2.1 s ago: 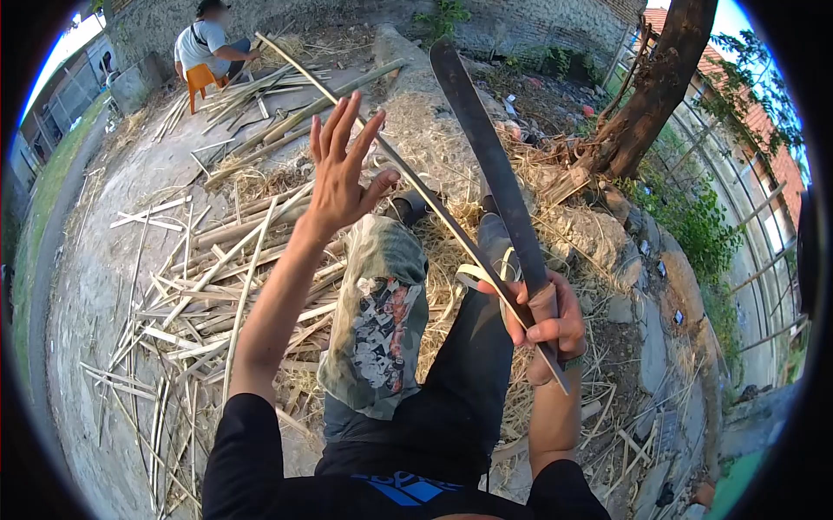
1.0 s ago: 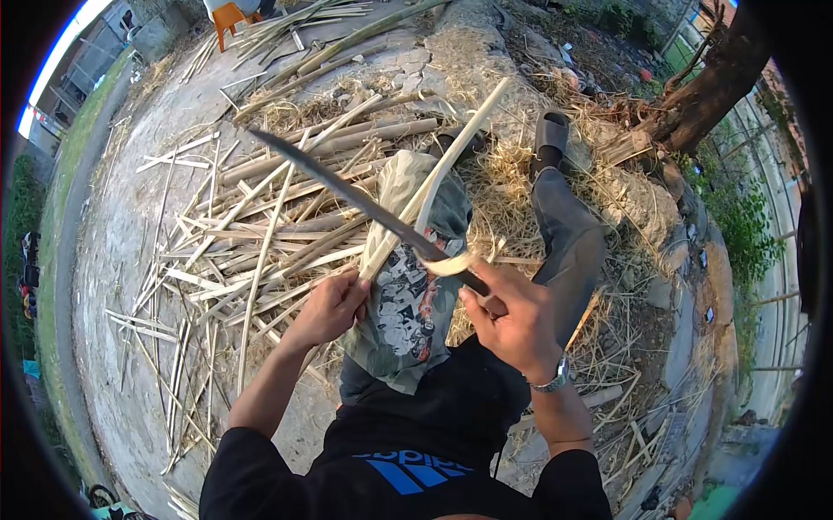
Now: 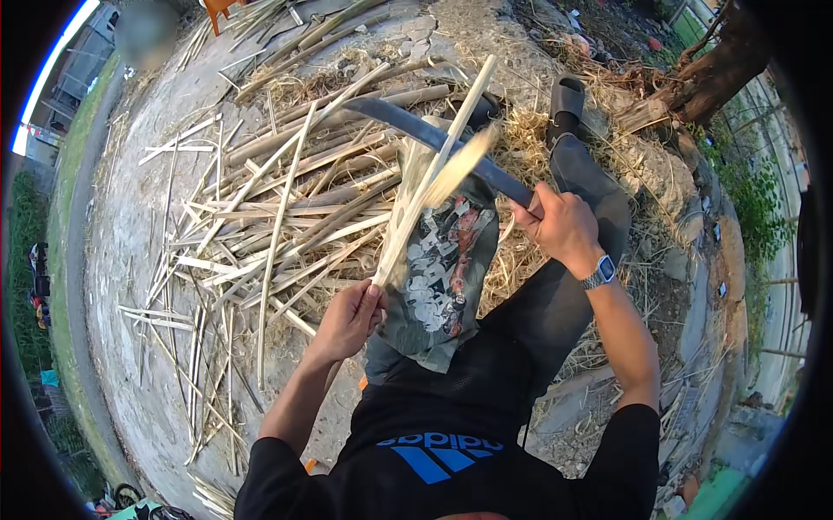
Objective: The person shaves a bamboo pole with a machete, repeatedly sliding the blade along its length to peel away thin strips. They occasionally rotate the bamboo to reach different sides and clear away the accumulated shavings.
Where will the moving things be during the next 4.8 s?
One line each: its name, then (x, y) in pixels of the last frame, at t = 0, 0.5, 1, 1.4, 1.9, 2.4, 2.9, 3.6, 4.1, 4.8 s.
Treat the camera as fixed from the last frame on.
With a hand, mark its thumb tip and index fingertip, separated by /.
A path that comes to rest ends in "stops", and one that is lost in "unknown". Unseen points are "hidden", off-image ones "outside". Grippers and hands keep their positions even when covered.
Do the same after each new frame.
machete: (442, 143) (396, 214) (565, 40) (545, 52) (477, 94) (462, 111) (537, 68) (385, 252) (446, 138) (456, 83)
long pale bamboo strip: (414, 208) (426, 198) (421, 186) (425, 173) (451, 186) (434, 200) (435, 190) (445, 199) (429, 210) (458, 200)
left hand: (379, 282)/(383, 303) (380, 285)/(381, 309) (368, 283)/(372, 306) (371, 280)/(377, 293) (385, 290)/(383, 307) (363, 286)/(361, 301) (356, 291)/(359, 309) (391, 272)/(393, 293) (369, 286)/(366, 309) (377, 274)/(372, 275)
right hand: (511, 202)/(538, 206) (474, 227)/(509, 216) (593, 99)/(600, 140) (570, 123)/(576, 154) (504, 171)/(529, 197) (504, 171)/(529, 193) (563, 140)/(567, 172) (455, 287)/(488, 280) (511, 191)/(537, 201) (469, 178)/(490, 172)

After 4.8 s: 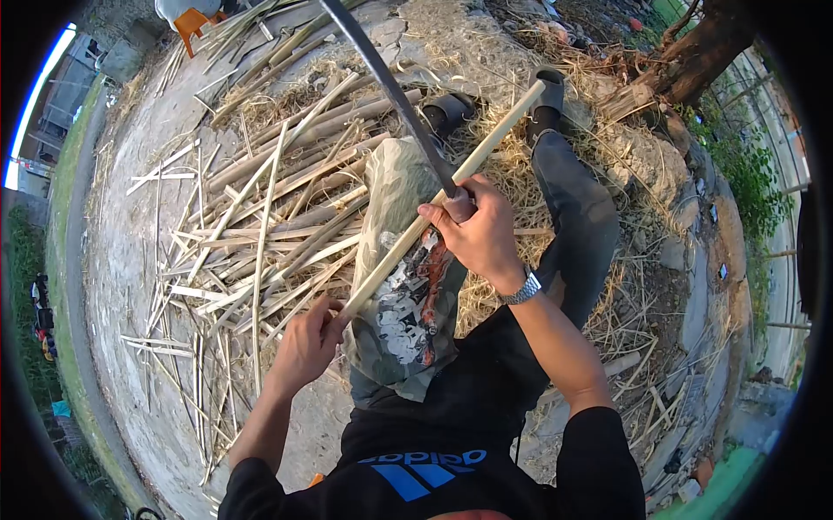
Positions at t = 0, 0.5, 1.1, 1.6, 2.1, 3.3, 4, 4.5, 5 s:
machete: (401, 101) (366, 146) (354, 216) (363, 223) (365, 206) (335, 243) (351, 242) (345, 240) (359, 204)
long pale bamboo strip: (416, 229) (401, 222) (415, 236) (424, 231) (418, 229) (427, 213) (420, 223) stops
left hand: (342, 311)/(338, 310) (322, 314)/(319, 319) (346, 309)/(334, 318) (332, 322)/(321, 327) (327, 329)/(316, 335) (348, 314)/(344, 341) (359, 315)/(351, 335) (370, 304)/(365, 323) (355, 305)/(349, 316)
right hand: (424, 206)/(448, 195) (431, 233)/(469, 244) (430, 267)/(464, 266) (442, 269)/(479, 266) (444, 257)/(478, 256) (416, 300)/(450, 295) (425, 286)/(462, 281) (421, 280)/(456, 271) (435, 268)/(474, 261)

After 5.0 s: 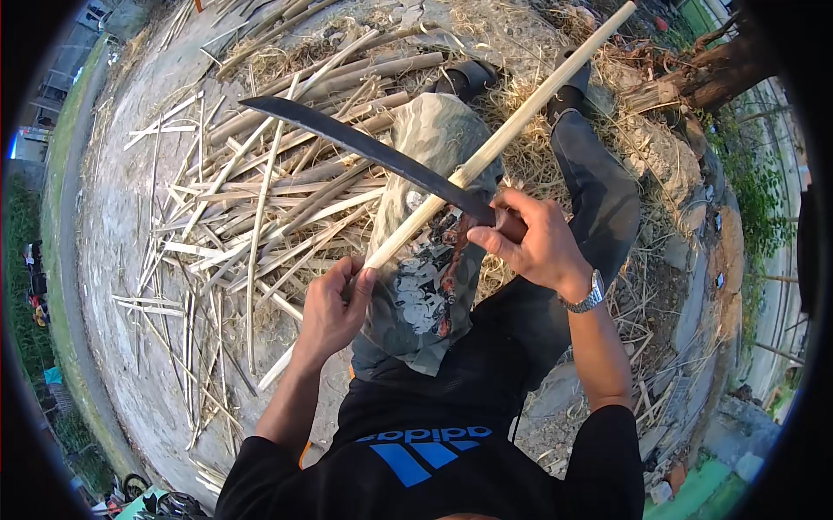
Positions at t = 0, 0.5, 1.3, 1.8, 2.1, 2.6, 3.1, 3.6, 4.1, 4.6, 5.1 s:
machete: (388, 156) (481, 117) (465, 116) (376, 209) (466, 109) (452, 126) (469, 123) (372, 169) (356, 196) (350, 218) (364, 203)
long pale bamboo strip: (456, 183) (441, 206) (443, 196) (448, 200) (447, 194) (441, 199) (439, 206) (455, 184) (456, 193) stops
left hand: (372, 267)/(362, 279) (315, 304)/(299, 317) (335, 292)/(316, 310) (354, 295)/(341, 316) (355, 294)/(340, 310) (358, 298)/(346, 314) (364, 292)/(349, 308) (357, 291)/(345, 310) (327, 309)/(315, 323) (313, 321)/(301, 334) (300, 322)/(287, 335)
right hand: (468, 232)/(505, 230) (520, 201)/(533, 227) (500, 184)/(516, 209) (447, 269)/(484, 268) (498, 173)/(531, 203) (485, 182)/(518, 207) (486, 171)/(515, 206) (444, 225)/(485, 231) (438, 230)/(476, 233) (426, 258)/(469, 255) (438, 252)/(479, 261)

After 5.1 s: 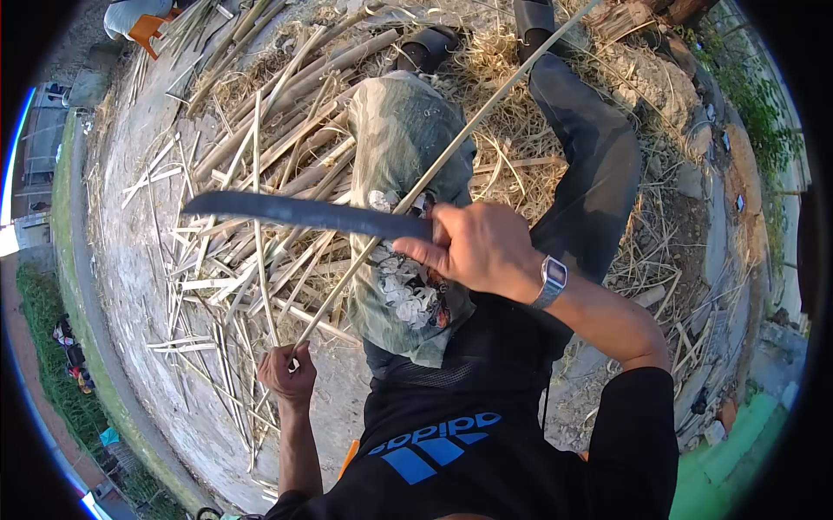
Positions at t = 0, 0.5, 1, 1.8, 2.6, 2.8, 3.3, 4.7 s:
machete: (319, 214) outside (321, 216) (322, 228) (348, 108) (323, 186) (332, 96) (329, 177)
long pale bamboo strip: (429, 175) (403, 164) (421, 170) (419, 181) (416, 183) (421, 179) (388, 167) (405, 151)
left hand: (304, 337)/(295, 351) (280, 364)/(279, 378) (319, 332)/(322, 355) (335, 322)/(336, 346) (352, 329)/(351, 348) (357, 326)/(354, 339) (342, 306)/(342, 321) (325, 313)/(330, 334)
right hand: (404, 246)/(458, 243) (605, 18)/(609, 70) (414, 244)/(457, 234) (410, 244)/(464, 230) (426, 180)/(472, 187) (412, 224)/(466, 211) (409, 143)/(471, 155) (414, 170)/(476, 172)

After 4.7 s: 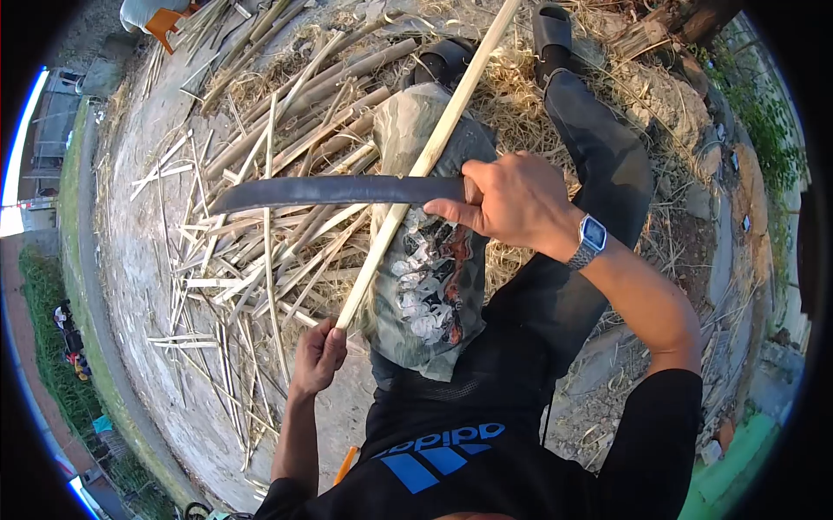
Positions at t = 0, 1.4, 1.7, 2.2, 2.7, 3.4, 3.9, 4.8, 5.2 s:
machete: (349, 190) (630, 37) (617, 49) (589, 56) (385, 139) (336, 207) (397, 99) (383, 108) (416, 59)
long pale bamboo strip: (423, 165) (337, 152) (413, 217) (427, 178) (442, 191) (406, 186) (404, 196) (410, 178) (406, 184)
left hand: (335, 323)/(339, 344) (169, 222)/(116, 203) (255, 237)/(255, 234) (275, 264)/(277, 259) (346, 300)/(347, 292) (353, 310)/(355, 306) (354, 325)/(350, 319) (313, 353)/(310, 351) (296, 370)/(293, 370)
right hand: (436, 188)/(496, 192) (605, 191)/(636, 184) (644, 198)/(664, 177) (611, 153)/(635, 142) (460, 215)/(501, 222) (424, 249)/(478, 238) (450, 175)/(502, 188) (470, 160)/(519, 174) (495, 127)/(537, 148)

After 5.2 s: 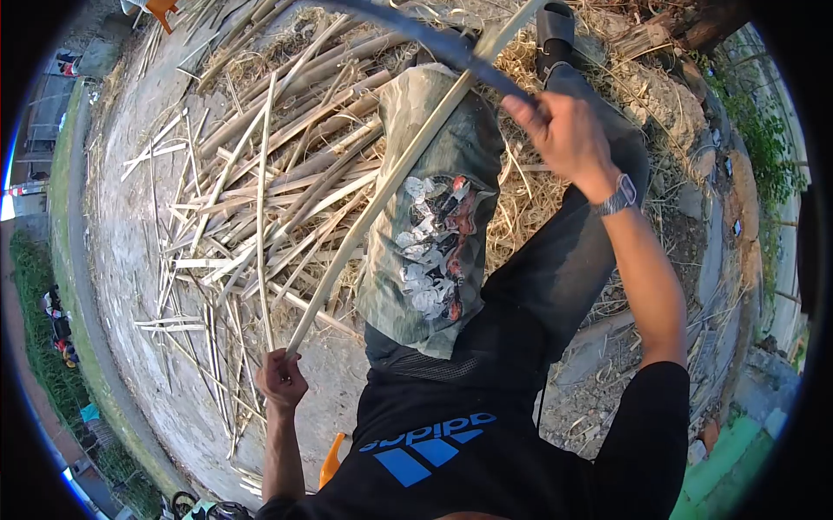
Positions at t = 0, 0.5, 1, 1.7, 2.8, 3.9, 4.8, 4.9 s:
machete: (429, 36) (567, 12) (621, 47) (343, 158) (384, 67) (428, 30) (645, 14) (654, 13)
long pale bamboo strip: (406, 162) (403, 151) (452, 167) (426, 157) (430, 162) (417, 158) (420, 149) (425, 147)
left hand: (287, 349)/(285, 348) (278, 350)/(276, 349) (330, 307)/(335, 332) (354, 283)/(360, 313) (373, 282)/(380, 304) (333, 309)/(338, 329) (269, 350)/(271, 371) (278, 344)/(280, 365)
right hand: (503, 105)/(541, 129) (579, 40)/(603, 86) (628, 90)/(612, 138) (430, 211)/(480, 210) (464, 123)/(516, 144) (488, 97)/(533, 123) (642, 26)/(651, 69) (660, 35)/(653, 71)

